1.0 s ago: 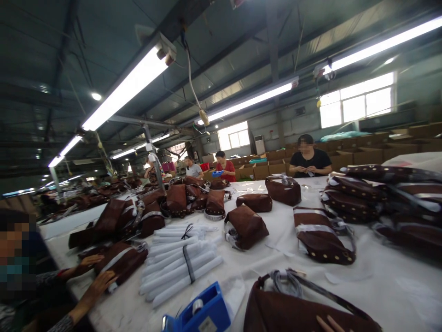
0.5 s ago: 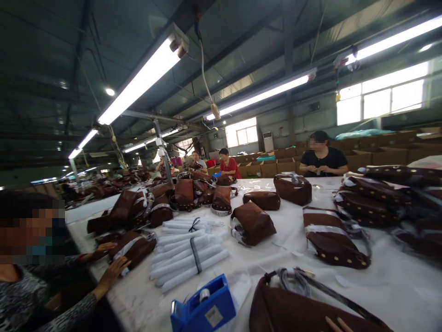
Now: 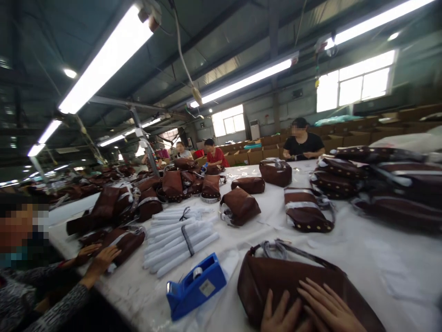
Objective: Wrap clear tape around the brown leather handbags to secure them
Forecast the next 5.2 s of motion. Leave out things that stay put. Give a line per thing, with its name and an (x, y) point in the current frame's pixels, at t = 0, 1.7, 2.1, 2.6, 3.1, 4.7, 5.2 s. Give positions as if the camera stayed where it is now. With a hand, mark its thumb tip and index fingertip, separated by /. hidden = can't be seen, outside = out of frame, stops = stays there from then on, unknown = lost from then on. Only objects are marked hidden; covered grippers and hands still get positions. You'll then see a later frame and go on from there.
brown leather handbag: (300, 288) (283, 257) (283, 259) (280, 257) (273, 246) (269, 247) (270, 249)
left hand: outside/(315, 322) (270, 287)/(280, 254) (271, 278)/(278, 251) (270, 276)/(277, 249) (262, 266)/(262, 240) (255, 279)/(257, 244) (256, 281)/(260, 245)

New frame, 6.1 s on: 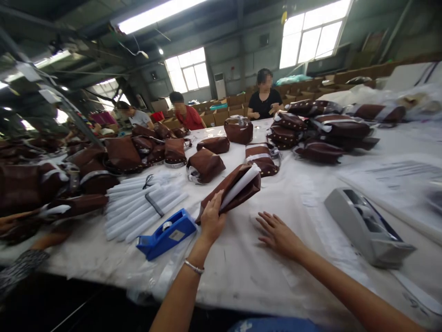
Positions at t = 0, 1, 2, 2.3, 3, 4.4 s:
brown leather handbag: (231, 192) (233, 191) (249, 227) (250, 227) (244, 222) (252, 220)
translucent white wrapping strip: (276, 263) (277, 275) (273, 275) (273, 275) (271, 261) hidden
left hand: (221, 210)/(221, 190) (226, 209)/(227, 189) (252, 246)/(263, 236) (254, 246)/(263, 236) (249, 239)/(258, 231) (249, 246)/(258, 234)
right hand: (259, 234)/(255, 217) (255, 248)/(254, 227) (270, 201)/(264, 200) (254, 197)/(258, 198) (251, 192)/(254, 191) unknown

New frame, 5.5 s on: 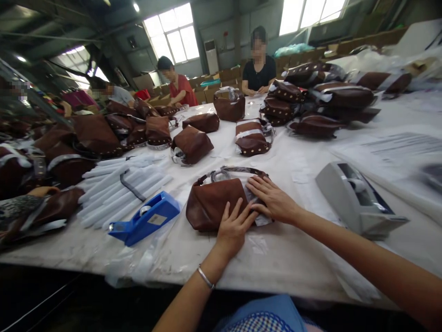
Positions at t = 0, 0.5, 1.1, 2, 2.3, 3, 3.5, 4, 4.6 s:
right hand: (253, 203)/(246, 184) (246, 203)/(239, 184) (259, 220)/(248, 202) (262, 247)/(258, 245) (274, 251)/(269, 249) (272, 250)/(266, 245) (235, 186)/(232, 176) (258, 222)/(252, 201) (280, 253)/(268, 239)

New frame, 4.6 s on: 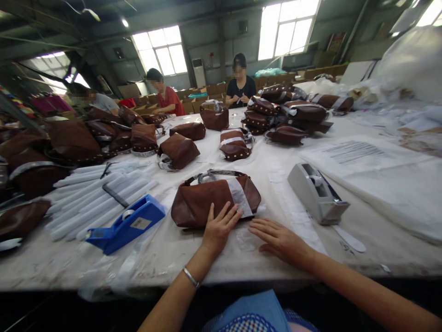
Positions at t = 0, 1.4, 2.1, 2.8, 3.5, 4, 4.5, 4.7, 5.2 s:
brown leather handbag: (215, 201) (214, 200) (212, 200) (211, 201) (208, 204) (224, 200) (210, 201) stops
piece of clear tape: hidden hidden hidden hidden hidden hidden (334, 186) (346, 192) (344, 217)
left hand: (231, 221)/(242, 210) (231, 222)/(238, 216) (237, 215)/(236, 201) (235, 213)/(239, 206) (232, 213)/(238, 206) (236, 214)/(238, 211) (234, 213)/(239, 206) stops
right hand: (259, 242)/(248, 229) (247, 207)/(239, 205) (240, 202)/(241, 202) (241, 199)/(242, 195) (329, 190)/(328, 195) unknown

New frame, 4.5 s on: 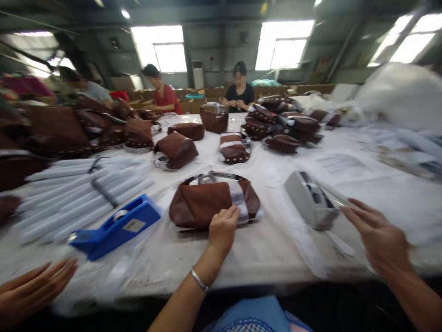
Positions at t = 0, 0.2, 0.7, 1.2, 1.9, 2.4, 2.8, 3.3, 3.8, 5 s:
brown leather handbag: (213, 204) (215, 205) (213, 205) (211, 206) (215, 204) (216, 202) (219, 203) (220, 200) (213, 192) (194, 177)
translucent white wrapping strip: (238, 200) (242, 201) (240, 200) (240, 200) (239, 204) (239, 199) (240, 197) (242, 195) (228, 176) (204, 159)
translucent white wrapping strip: hidden hidden hidden hidden hidden hidden hidden (303, 232) (303, 232) (245, 214)
piece of clear tape: (335, 196) (347, 203) (342, 226) (293, 213) (236, 199) (236, 184) (238, 195) hidden hidden hidden
left hand: (237, 218)/(242, 211) (236, 218)/(243, 209) (236, 217)/(243, 209) (237, 216)/(242, 208) (235, 216)/(231, 193) (235, 215)/(233, 193) (214, 226)/(221, 212) (196, 227)/(205, 213) (199, 225)/(195, 206) (182, 212)/(172, 198)
right hand: (349, 209)/(348, 208) (354, 218)/(352, 215) (343, 225)/(343, 225) (389, 246)/(365, 237) (241, 208)/(241, 207) (238, 173)/(239, 171) (238, 223)/(232, 200) (234, 221)/(229, 221) (227, 217)/(225, 208) (234, 226)/(234, 206)

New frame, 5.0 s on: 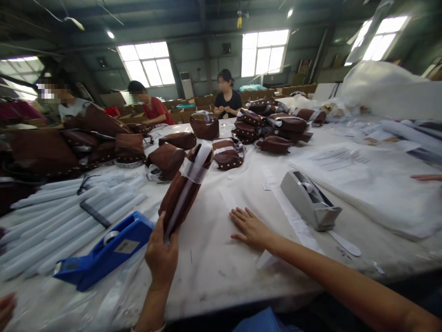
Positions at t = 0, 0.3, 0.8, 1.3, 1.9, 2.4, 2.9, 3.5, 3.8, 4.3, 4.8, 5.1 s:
brown leather handbag: (185, 189) (181, 182) (217, 189) (230, 213) (231, 213) (226, 214) (230, 216) (227, 217) (226, 218) (231, 214) stops
translucent white wrapping strip: (193, 169) (189, 161) (234, 172) (248, 193) (259, 211) (255, 213) (251, 205) (258, 220) (255, 213) (252, 202) stops
translucent white wrapping strip: (242, 221) (221, 223) (241, 265) (234, 273) (234, 273) (235, 271) (234, 282) (235, 265) (231, 271) (208, 218) (211, 221) (212, 221)
left hand: (175, 228)/(162, 214) (169, 220)/(155, 208) (193, 224)/(198, 208) (213, 245)/(224, 234) (216, 244)/(223, 234) (217, 244)/(222, 233) (217, 244)/(223, 234) (217, 245)/(224, 235) (217, 247)/(224, 235) (217, 253)/(223, 239) (211, 252)/(214, 235) (216, 252)/(220, 236)
right hand: (231, 236)/(230, 214) (202, 219)/(201, 205) (237, 264)/(230, 233) (220, 197)/(212, 200) (199, 200)/(196, 202) (195, 202)/(194, 205) (191, 195)/(188, 191) (189, 192)/(199, 191) (187, 181)/(192, 181) (214, 228)/(206, 231) (228, 256)/(216, 254) (214, 234)/(202, 217)

